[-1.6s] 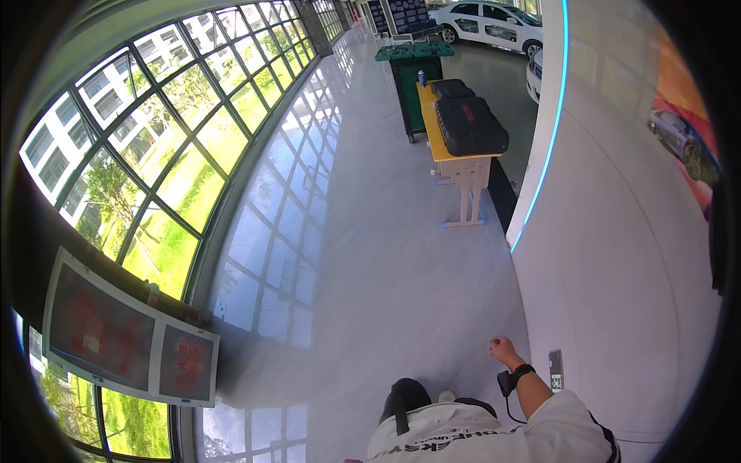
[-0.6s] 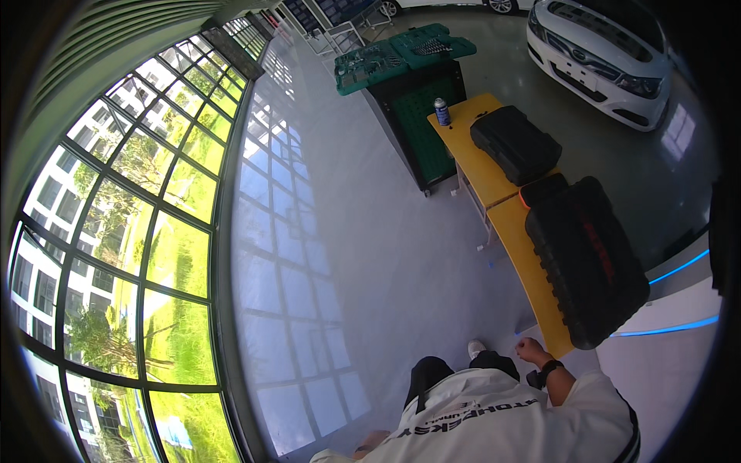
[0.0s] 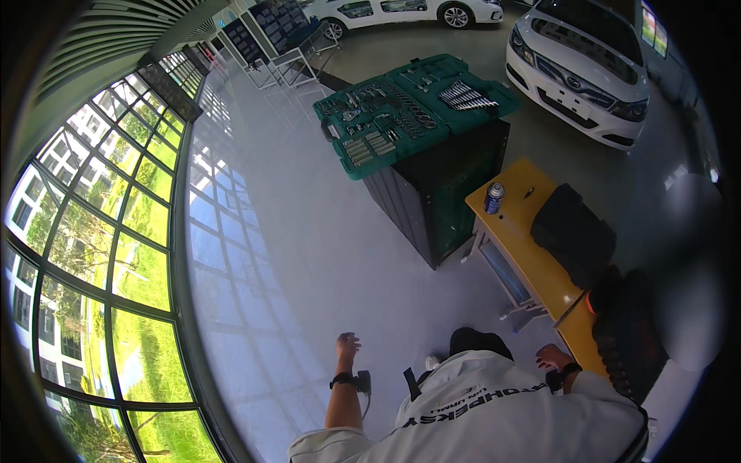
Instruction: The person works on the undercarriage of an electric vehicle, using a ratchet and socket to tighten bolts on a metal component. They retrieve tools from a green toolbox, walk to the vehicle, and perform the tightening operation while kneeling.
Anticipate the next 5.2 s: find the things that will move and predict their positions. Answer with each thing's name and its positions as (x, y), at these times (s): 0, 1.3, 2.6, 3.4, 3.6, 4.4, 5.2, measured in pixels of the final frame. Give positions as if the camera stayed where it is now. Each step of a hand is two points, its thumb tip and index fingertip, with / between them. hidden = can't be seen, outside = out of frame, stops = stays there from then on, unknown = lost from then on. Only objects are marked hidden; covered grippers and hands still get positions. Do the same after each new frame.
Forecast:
medium black-handled ratchet: hidden (381, 101) (381, 101) (389, 107) (393, 111) (336, 139) (362, 187)
left hand: (352, 335)/(353, 333) (367, 120)/(375, 111) (365, 111)/(371, 106) (383, 106)/(388, 104) (386, 108)/(390, 105) (334, 125)/(336, 120) (350, 108)/(358, 97)
right hand: (538, 354)/(534, 356) (392, 162)/(396, 157) (402, 174)/(403, 169) (404, 175)/(404, 172) (404, 175)/(404, 171) (362, 127)/(353, 129) (378, 174)/(378, 178)

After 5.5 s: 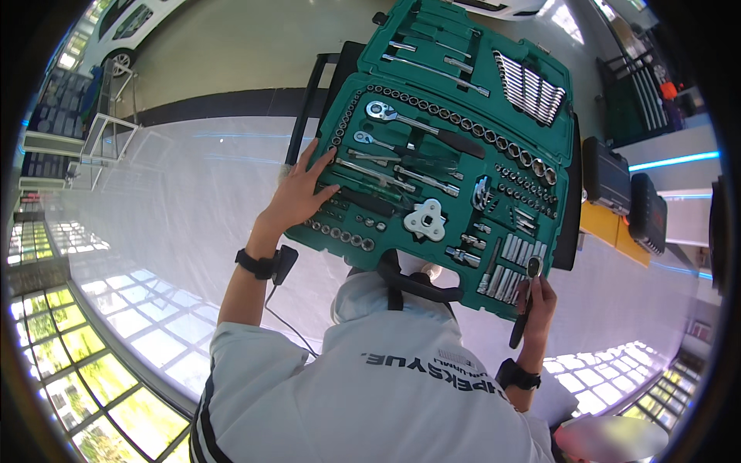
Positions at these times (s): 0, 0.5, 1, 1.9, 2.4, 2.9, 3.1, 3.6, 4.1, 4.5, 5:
medium black-handled ratchet: (524, 303) (461, 197) (405, 138) (411, 141) stops
green-handled socket driver: (370, 181) (370, 181) (370, 181) (440, 180) (499, 262) (467, 251) (448, 244) (465, 273) (456, 290) (441, 270) (421, 211)
small chrome socket: hidden hidden hidden hidden hidden (351, 117) (359, 138) (427, 233) (456, 289) (424, 271) (339, 162)
left hand: (333, 187)/(333, 150) (337, 145)/(346, 116) (344, 147)/(350, 116) (339, 130)/(343, 112) (359, 115)/(352, 110) (349, 105)/(348, 109) (345, 123)/(355, 129) (416, 239)/(430, 215) (441, 295)/(450, 269) (413, 269)/(421, 253) (343, 166)/(338, 156)
right hand: (537, 277)/(524, 283) (457, 201)/(462, 182) (400, 144)/(399, 133) (444, 198)/(442, 175) (489, 283)/(496, 268) (462, 266)/(465, 251) (447, 259)/(449, 240) (469, 294)/(469, 272) (465, 310)/(462, 291) (447, 288)/(444, 268) (426, 227)/(425, 207)

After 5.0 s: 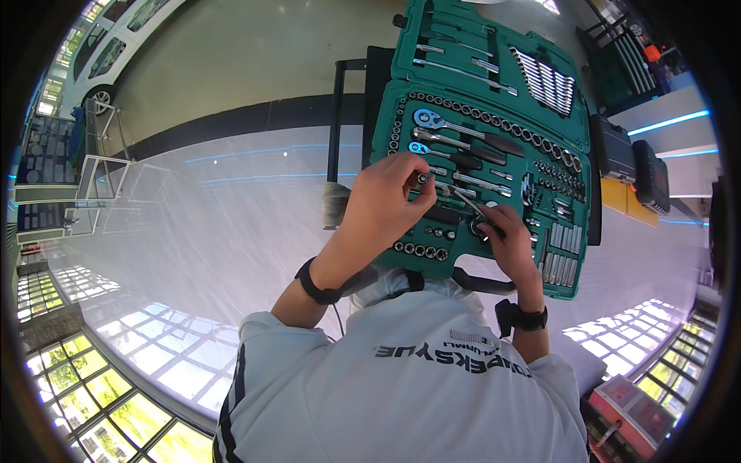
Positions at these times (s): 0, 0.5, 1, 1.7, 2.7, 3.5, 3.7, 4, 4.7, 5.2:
medium black-handled ratchet: (460, 145) (460, 145) (460, 145) (460, 145) (460, 145) (460, 145) (460, 145) (460, 145) (450, 142) (483, 172)
green-handled socket driver: (478, 212) (464, 217) (470, 210) stops
small chrome socket: (423, 178) (391, 161) hidden hidden hidden hidden hidden hidden hidden (422, 268)
short chrome extension bar: (501, 175) (501, 175) (501, 175) (501, 175) (501, 175) (496, 169) (491, 172) (490, 163) hidden hidden
left hand: (426, 181)/(422, 172) (398, 162)/(391, 158) (391, 191)/(391, 190) (395, 188)/(397, 187) (389, 187)/(394, 191) (409, 228)/(417, 231) (430, 243)/(437, 244) (460, 218)/(458, 211) (389, 175)/(377, 192) (423, 273)/(423, 281)
right hand: (486, 226)/(483, 209) (474, 229)/(467, 211) (476, 174)/(473, 160) (463, 177)/(456, 157) (518, 201)/(517, 185) (495, 171)/(505, 170) (491, 172)/(497, 174) (492, 163)/(497, 164) (460, 164)/(462, 152) (507, 208)/(509, 188)

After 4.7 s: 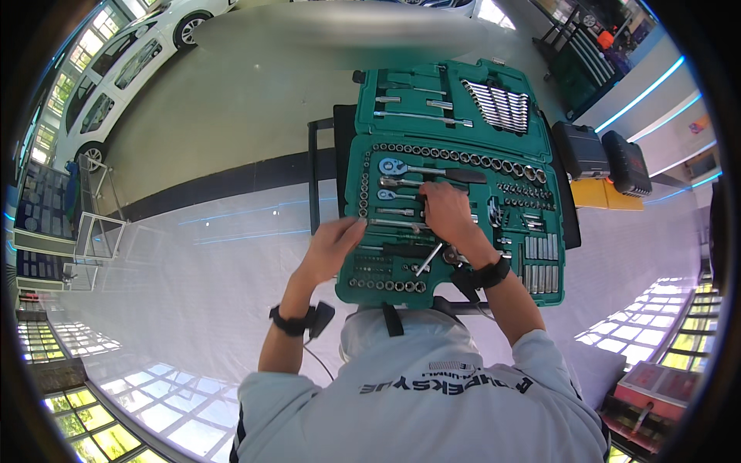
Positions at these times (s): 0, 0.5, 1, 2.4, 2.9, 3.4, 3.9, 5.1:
medium black-handled ratchet: (417, 184) (449, 205) (582, 362) (682, 305) (687, 277) (691, 271) (697, 243) hidden
short chrome extension bar: hidden hidden hidden (682, 301) hidden hidden hidden (693, 182)
left hand: (362, 223)/(354, 240) (403, 304)/(405, 312) (579, 357)/(569, 361) (681, 303)/(681, 299) (687, 275)/(685, 275) (690, 269)/(690, 268) (695, 242)/(693, 243) (692, 180)/(691, 181)
right hand: (428, 203)/(428, 191) (473, 233)/(472, 215) (584, 367)/(571, 368) (684, 304)/(678, 310) (688, 276)/(684, 279) (692, 271)/(690, 272) (698, 243)/(696, 247) (693, 183)/(693, 185)

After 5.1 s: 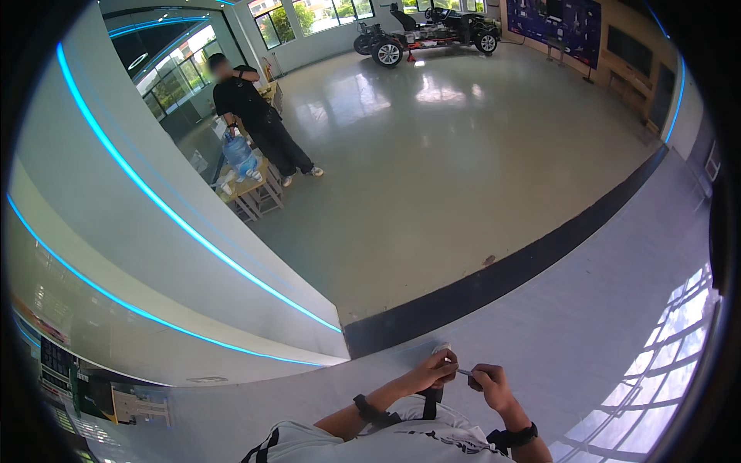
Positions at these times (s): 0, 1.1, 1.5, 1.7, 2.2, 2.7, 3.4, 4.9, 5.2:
medium black-handled ratchet: hidden (504, 77) (497, 58) (490, 53) (480, 42) hidden hidden (471, 27) (472, 29)
small chrome socket: hidden (491, 74) (488, 55) (482, 50) (473, 41) (475, 37) (478, 34) (467, 27) (468, 30)
short chrome extension bar: (464, 372) (495, 76) (490, 57) (484, 51) (475, 42) (477, 38) (478, 34) (469, 27) (469, 30)
left hand: (454, 365)/(456, 366) (490, 69)/(492, 75) (490, 53)/(489, 55) (482, 48)/(483, 50) (474, 40)/(474, 41) (478, 40)/(478, 40) (477, 33)/(476, 35) (467, 27)/(467, 28) (468, 30)/(468, 31)
right hand: (476, 375)/(472, 386) (498, 75)/(499, 79) (492, 56)/(493, 59) (486, 50)/(486, 53) (476, 41)/(477, 43) (479, 40)/(480, 41) (479, 33)/(479, 35) (468, 27)/(469, 27) (469, 30)/(470, 30)

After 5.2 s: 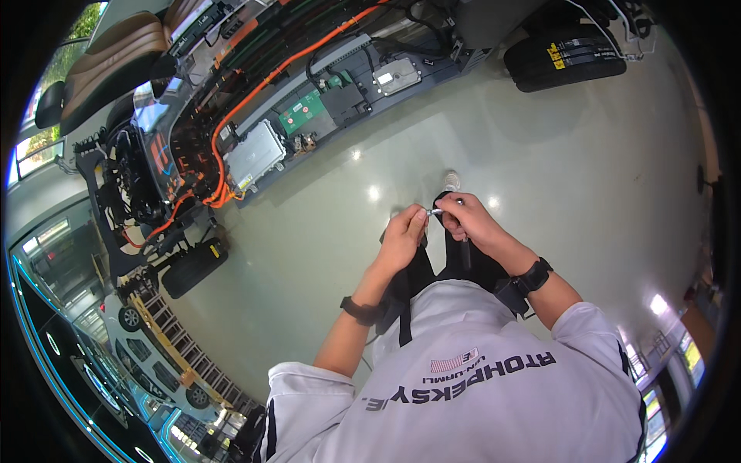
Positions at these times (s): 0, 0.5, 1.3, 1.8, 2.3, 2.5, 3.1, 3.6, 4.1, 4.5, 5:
medium black-handled ratchet: (464, 243) (449, 110) (425, 66) hidden hidden hidden (417, 73) (422, 71) (418, 71) (438, 80) (418, 73)
small chrome socket: (426, 213) (435, 118) (420, 77) (410, 79) hidden hidden hidden hidden hidden hidden hidden
short chrome extension bar: (437, 212) (440, 115) (423, 75) hidden hidden hidden hidden hidden hidden hidden hidden
left hand: (424, 213)/(425, 228) (433, 116)/(432, 110) (407, 96)/(402, 88) (414, 83)/(410, 81) (412, 82)/(411, 81) (412, 83)/(411, 81) (415, 81)/(413, 79) stops
right hand: (439, 202)/(444, 217) (439, 111)/(443, 118) (422, 74)/(429, 74) (414, 78)/(419, 77) (413, 80)/(417, 78) (415, 78)/(417, 76) (417, 76)/(419, 71) (422, 72)/(422, 69) (418, 69)/(420, 67) (417, 77)/(424, 76) (421, 78)/(420, 72)

